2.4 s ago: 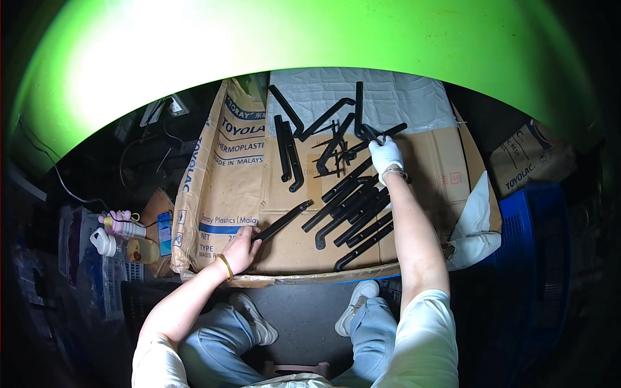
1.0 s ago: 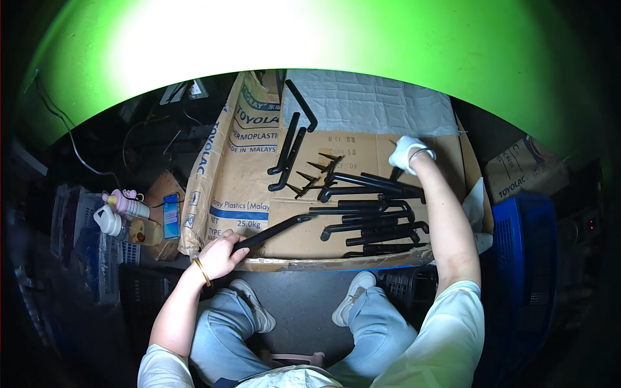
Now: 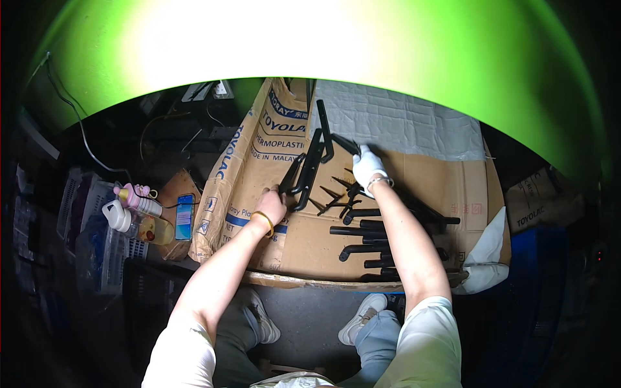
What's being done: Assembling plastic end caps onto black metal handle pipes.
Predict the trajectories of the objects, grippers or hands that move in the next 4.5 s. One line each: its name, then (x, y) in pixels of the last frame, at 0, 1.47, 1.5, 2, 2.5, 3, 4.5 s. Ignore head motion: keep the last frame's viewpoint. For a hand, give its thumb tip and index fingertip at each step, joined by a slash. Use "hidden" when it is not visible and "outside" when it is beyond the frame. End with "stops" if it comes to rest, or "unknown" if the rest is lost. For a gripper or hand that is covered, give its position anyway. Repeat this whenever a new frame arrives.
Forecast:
black bent handle pipe: (291, 177) (239, 219) (237, 216) (224, 223) (261, 270) (294, 341) (292, 357)
black bent handle pipe: (310, 179) (294, 230) stops
black bent handle pipe: (310, 157) (273, 227) stops
small trimming knife: hidden hidden hidden hidden hidden (316, 382) outside
left hand: (282, 195)/(276, 186) (232, 242)/(239, 238) (228, 240)/(235, 241) (217, 235)/(222, 235) (247, 289)/(264, 286) (272, 365)/(296, 351) outside/(276, 369)
right hand: (355, 156)/(358, 149) (396, 239)/(401, 231) (392, 240)/(399, 234) (341, 231)/(350, 230) (533, 303)/(526, 302) outside/(309, 387) outside

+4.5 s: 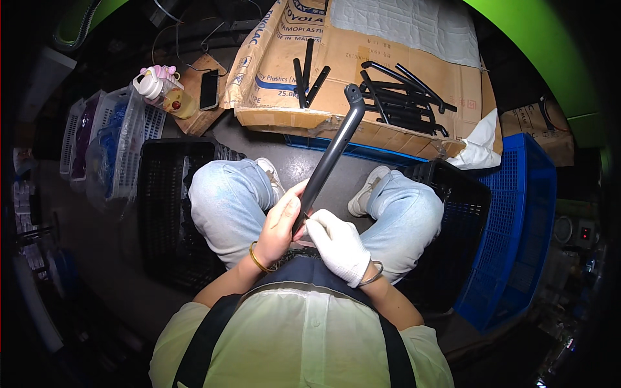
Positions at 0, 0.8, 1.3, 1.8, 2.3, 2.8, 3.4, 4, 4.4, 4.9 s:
black bent handle pipe: (331, 157) (331, 155) (305, 163) (315, 170) (315, 171) (316, 173) (317, 176) (316, 216) (305, 213) (313, 216)
small trimming knife: (308, 217) (335, 194) (319, 219) hidden hidden hidden hidden (379, 174) (336, 199) hidden
left hand: (296, 198)/(312, 182) (309, 206)/(312, 186) (288, 188)/(308, 178) (296, 195)/(310, 179) (295, 198)/(308, 182) (297, 199)/(308, 184) (295, 199)/(311, 187) (287, 230)/(308, 232) (307, 220)/(317, 209) (313, 220)/(321, 212)
right hand: (310, 223)/(308, 224) (316, 196)/(325, 189) (322, 221)/(316, 230) (305, 233)/(303, 240) (301, 234)/(300, 239) (302, 235)/(302, 238) (301, 235)/(303, 240) (365, 176)/(365, 171) (333, 208)/(326, 212) (322, 229)/(318, 232)

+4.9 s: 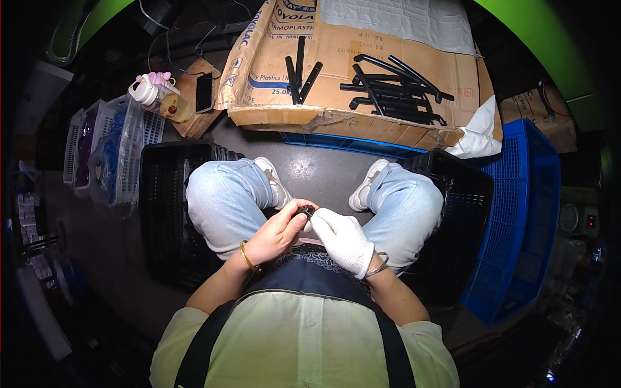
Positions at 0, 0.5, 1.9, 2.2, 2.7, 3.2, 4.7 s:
black bent handle pipe: (306, 210) (298, 215) (283, 210) (280, 199) (264, 203) (288, 228) hidden
small trimming knife: hidden hidden (297, 216) (326, 202) (318, 196) (320, 253) hidden
left hand: (306, 214)/(314, 207) (299, 219)/(307, 212) (294, 216)/(286, 211) (266, 218)/(274, 215) (240, 187)/(268, 202) (253, 168)/(278, 193) (299, 101)/(289, 92)
right hand: (315, 224)/(311, 226) (352, 198)/(345, 207) (297, 225)/(293, 236) (326, 204)/(320, 216) (302, 198)/(304, 199) (301, 259)/(310, 247) (428, 252)/(426, 253)

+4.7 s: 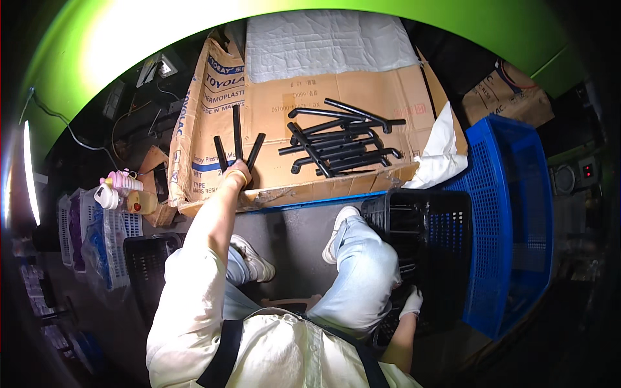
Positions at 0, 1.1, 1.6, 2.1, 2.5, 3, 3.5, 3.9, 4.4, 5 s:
black bent handle pipe: (254, 153) (234, 247) (245, 254) (248, 254) (247, 255) (242, 256) (242, 252) (254, 254) (257, 253) (255, 258)
small trimming knife: hidden (275, 286) (254, 309) hidden hidden hidden hidden (258, 304) (257, 305) (268, 296)
left hand: (250, 174)/(239, 165) (224, 263)/(242, 244) (231, 271)/(253, 254) (233, 272)/(257, 256) (233, 272)/(257, 258) (229, 272)/(251, 256) (232, 271)/(242, 250) (238, 276)/(245, 251) (243, 278)/(247, 255) (242, 278)/(248, 256)
right hand: (414, 284)/(413, 284) (268, 295)/(267, 298) (259, 314)/(262, 316) (255, 316)/(260, 315) (256, 315)/(261, 314) (258, 312)/(262, 310) (272, 301)/(270, 302) (261, 310)/(263, 309) (262, 310)/(264, 312) (267, 304)/(270, 305)

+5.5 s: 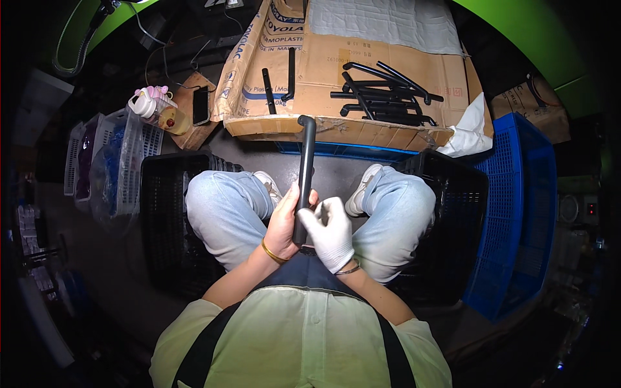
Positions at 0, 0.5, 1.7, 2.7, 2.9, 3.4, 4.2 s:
black bent handle pipe: (306, 179) (342, 192) (317, 207) (304, 194) (299, 198) (298, 200) (291, 197)
small trimming knife: (323, 213) (377, 152) (323, 212) (321, 203) (312, 206) (310, 208) (325, 183)
left hand: (295, 184)/(310, 180) (325, 225)/(337, 214) (319, 214)/(323, 202) (299, 193)/(309, 194) (301, 204)/(305, 199) (305, 206)/(302, 202) (265, 192)/(284, 196)
right hand: (303, 209)/(319, 210) (363, 147)/(357, 157) (327, 219)/(325, 221) (325, 211)/(315, 217) (315, 216)/(309, 223) (312, 216)/(309, 228) (312, 188)/(311, 187)

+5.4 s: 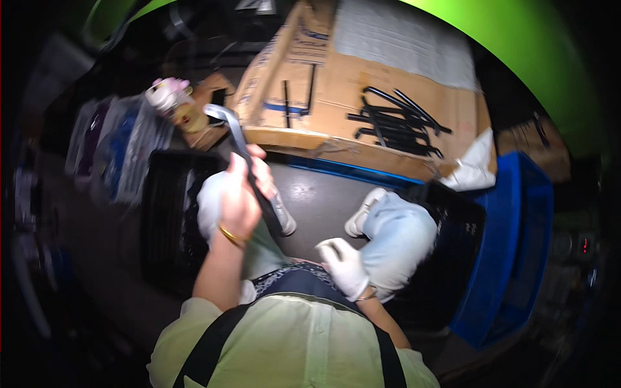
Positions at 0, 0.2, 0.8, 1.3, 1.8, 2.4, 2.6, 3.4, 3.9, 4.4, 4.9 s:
black bent handle pipe: (246, 165) (160, 165) (198, 190) (198, 196) (198, 202) (211, 197) (207, 195) (264, 162) (391, 208) (472, 236) (460, 242)
left hand: (230, 158)/(253, 157) (150, 161)/(159, 156) (191, 193)/(190, 193) (237, 95)/(239, 92) (207, 198)/(207, 200) (222, 191)/(210, 199) (215, 190)/(212, 196) (267, 204)/(255, 188) (371, 245)/(369, 222) (392, 258)/(409, 230) (385, 265)/(400, 239)
right hand: (322, 248)/(324, 245) (340, 236)/(336, 237) (335, 230)/(333, 235) (361, 181)/(361, 185) (366, 184)/(363, 191) (361, 195)/(359, 203) (359, 199)/(358, 206) (333, 209)/(330, 204) (381, 216)/(378, 213) (475, 231)/(469, 230) (463, 237)/(460, 239)

